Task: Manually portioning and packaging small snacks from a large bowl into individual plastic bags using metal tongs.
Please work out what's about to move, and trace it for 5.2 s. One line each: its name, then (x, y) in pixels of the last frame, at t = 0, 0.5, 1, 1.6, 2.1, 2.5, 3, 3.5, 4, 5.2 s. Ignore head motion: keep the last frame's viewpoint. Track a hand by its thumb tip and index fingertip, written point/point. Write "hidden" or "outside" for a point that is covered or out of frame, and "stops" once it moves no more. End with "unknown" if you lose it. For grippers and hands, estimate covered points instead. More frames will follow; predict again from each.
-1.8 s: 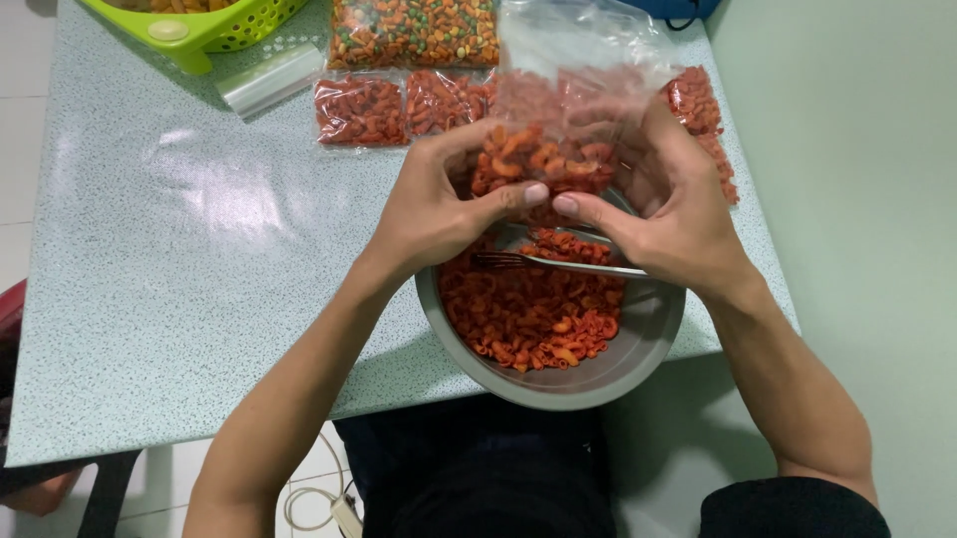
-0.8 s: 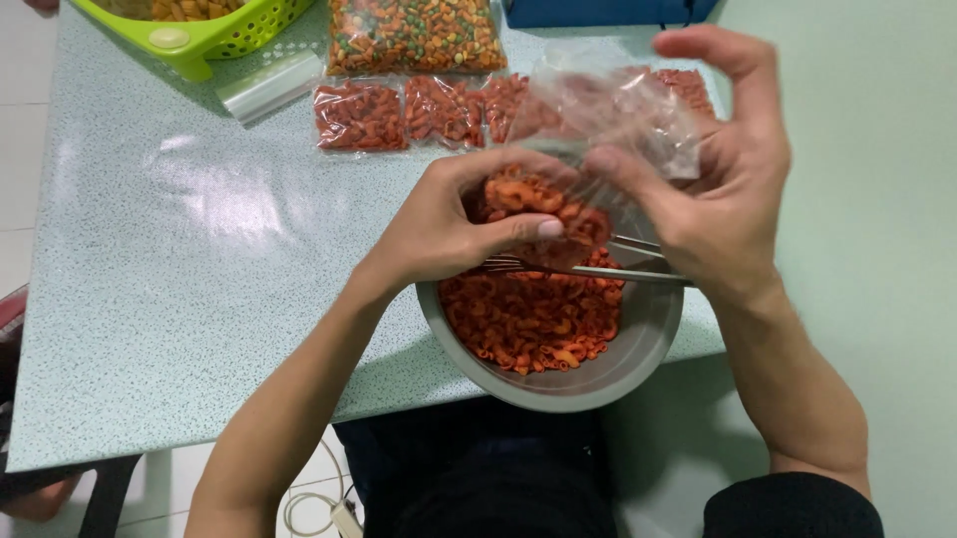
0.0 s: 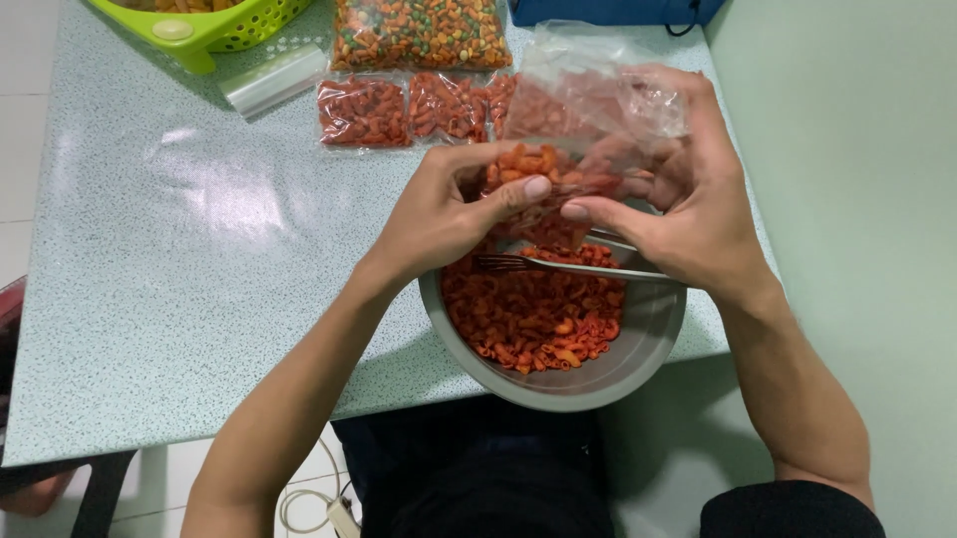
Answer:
clear bag filled with red macaroni snacks: (544, 179) (541, 179) (541, 182) (554, 211) (555, 216) (553, 216) (541, 189) (530, 160) (548, 161) (449, 196)
left hand: (546, 187)/(564, 162) (555, 222)/(555, 130) (561, 224)/(562, 149) (566, 256)/(580, 187) (562, 264)/(578, 207) (561, 264)/(577, 204) (555, 229)/(559, 153) (548, 199)/(541, 139) (550, 206)/(552, 127) (460, 249)/(443, 156)
right hand: (570, 210)/(624, 88) (588, 187)/(635, 100) (624, 161)/(674, 74) (676, 175)/(726, 1) (672, 145)/(680, 40) (702, 121)/(697, 36) (760, 59)/(766, 42) (546, 175)/(551, 123) (554, 181)/(581, 95) (477, 234)/(504, 97)

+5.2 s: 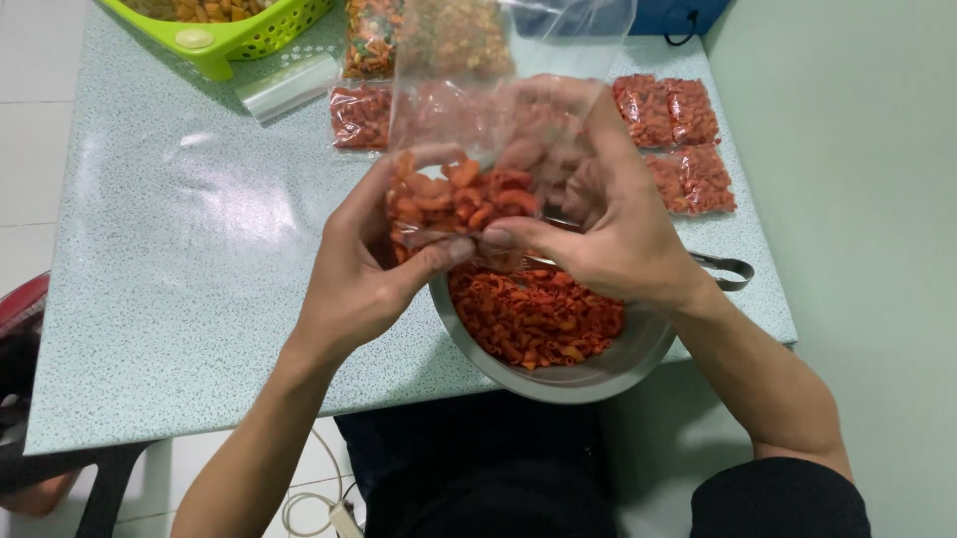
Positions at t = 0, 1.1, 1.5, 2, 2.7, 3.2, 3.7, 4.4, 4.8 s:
clear bag filled with red macaroni snacks: (464, 194) (584, 215) (575, 228) (601, 239) (541, 215) (393, 197) (390, 190) stops
stack of empty plastic bags: (287, 88) (287, 88) (287, 88) (287, 88) (287, 88) (287, 88) (287, 88) (287, 88) (307, 76)
left hand: (473, 245)/(458, 157) (574, 229)/(575, 184) (588, 246)/(589, 204) (580, 257)/(535, 193) (483, 206)/(487, 171) (386, 181)/(337, 173) (394, 220)/(364, 148) (417, 221)/(402, 165) (289, 100)/(283, 59)
right hand: (489, 231)/(517, 102) (601, 214)/(635, 154) (537, 288)/(572, 193) (568, 328)/(579, 180) (532, 286)/(529, 192) (631, 285)/(647, 196) (689, 287)/(723, 206) (735, 205)/(758, 189) outside/(798, 24)

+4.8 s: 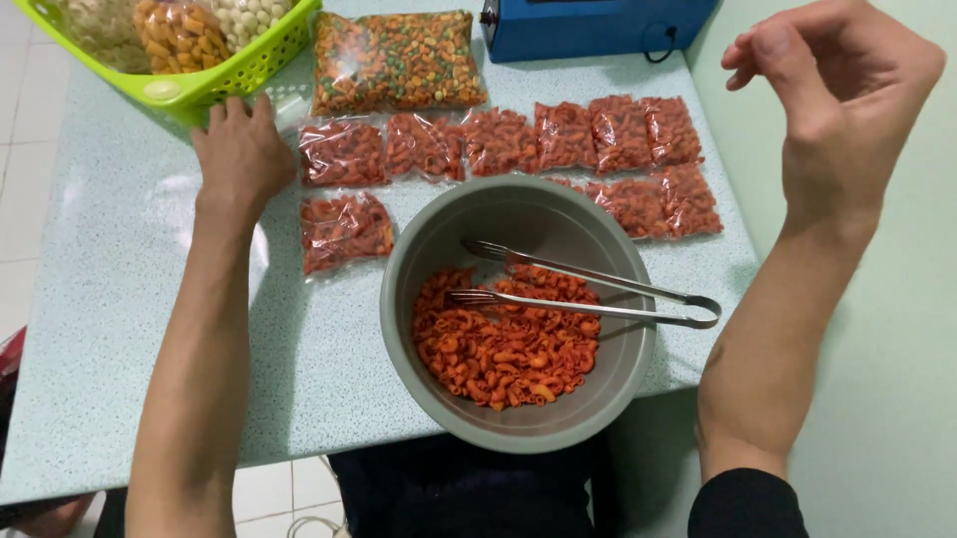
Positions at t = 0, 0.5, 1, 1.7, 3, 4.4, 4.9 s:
stack of empty plastic bags: (281, 114) (426, 128) (546, 176) (425, 198) (263, 99) (257, 137) (257, 137)
single empty clear plastic bag: hidden hidden hidden (495, 195) (583, 186) (574, 232) (585, 252)
left hand: (265, 138)/(259, 97) (448, 142)/(439, 94) (585, 190)/(533, 124) (487, 196)/(453, 134) (279, 140)/(249, 92) (558, 253)/(543, 224) (560, 240)/(548, 236)
right hand: (766, 18)/(753, 48) (749, 118)/(751, 149) (587, 126)/(599, 137) (477, 135)/(496, 158) (620, 127)/(624, 94) (593, 217)/(610, 182) (615, 221)/(603, 150)

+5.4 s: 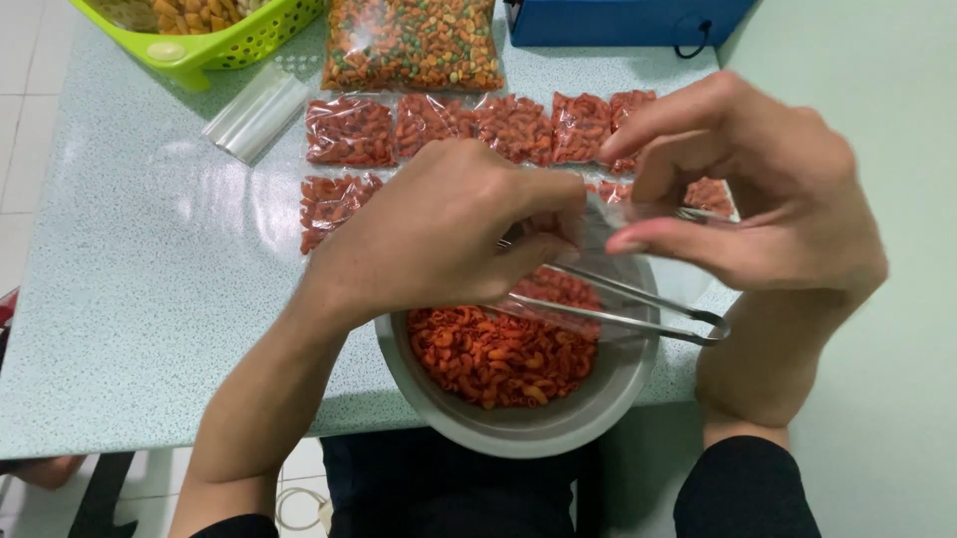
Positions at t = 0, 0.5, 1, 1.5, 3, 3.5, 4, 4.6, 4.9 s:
single empty clear plastic bag: (583, 269) (569, 286) (541, 262) (518, 284) (540, 296) (561, 231) (510, 127) (600, 229) (583, 209)
left hand: (562, 239)/(571, 242) (578, 244)/(591, 234) (529, 221)/(529, 239) (559, 235)/(548, 221) (576, 266)/(558, 251) (591, 123)/(533, 136) (393, 7)/(404, 32) (531, 190)/(534, 199) (498, 177)/(494, 171)
right hand: (609, 243)/(626, 137) (594, 243)/(599, 158) (613, 244)/(629, 237) (590, 228)/(624, 235) (597, 247)/(617, 242) (592, 252)/(593, 226) (634, 175)/(668, 170) (616, 214)/(661, 202) (644, 174)/(663, 148)

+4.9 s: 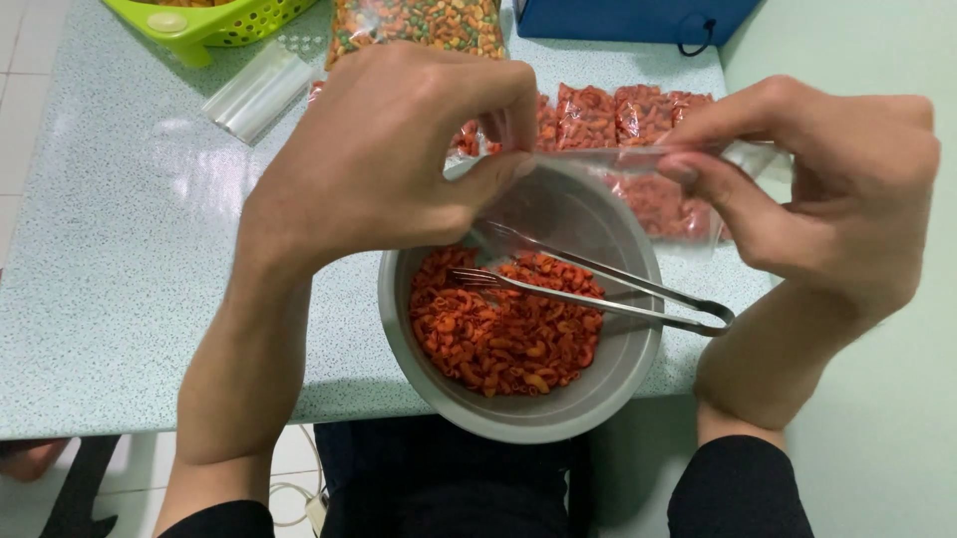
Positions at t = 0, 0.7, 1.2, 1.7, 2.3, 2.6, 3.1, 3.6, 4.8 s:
single empty clear plastic bag: (598, 194) (567, 241) (534, 240) (533, 233) (548, 263) (653, 125) (650, 86) (564, 75) (616, 88)
left hand: (515, 159)/(512, 152) (597, 204)/(570, 199) (541, 198)/(533, 212) (536, 210)/(517, 213) (590, 172)/(574, 171) (644, 142)/(574, 145) (628, 105)/(628, 119) (647, 121)/(583, 139) (599, 76)/(575, 26)
right hand: (660, 161)/(679, 136) (609, 206)/(642, 194) (608, 210)/(628, 172) (613, 185)/(620, 189) (610, 180)/(629, 182) (631, 174)/(696, 147) (611, 153)/(675, 173) (636, 102)/(705, 132) (639, 52)/(690, 63)

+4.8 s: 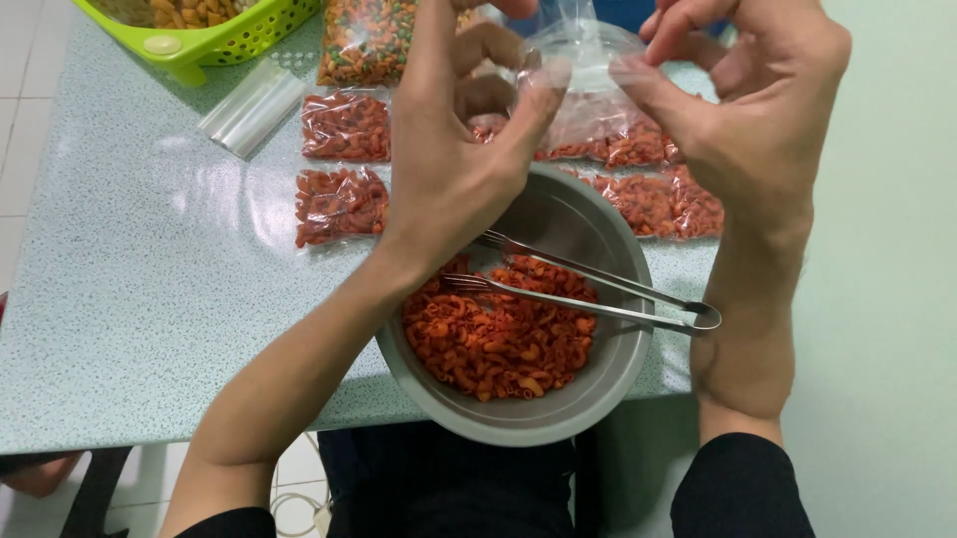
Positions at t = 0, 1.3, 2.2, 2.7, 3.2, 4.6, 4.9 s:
single empty clear plastic bag: (583, 87) (585, 198) (550, 199) (553, 209) (557, 221) (571, 116) (519, 91)
metal tongs: (585, 288) (585, 288) (585, 288) (585, 288) (585, 288) (545, 236) (555, 242)
left hand: (563, 76)/(535, 29) (605, 154)/(628, 125) (574, 230)/(587, 195) (559, 245)/(580, 206) (562, 266)/(590, 244) (568, 142)/(611, 109) (533, 124)/(572, 71)
right hand: (608, 52)/(656, 60) (581, 169)/(587, 138) (602, 223)/(581, 164) (601, 243)/(558, 158) (589, 227)/(550, 183) (575, 245)/(524, 225) (575, 260)/(526, 224)

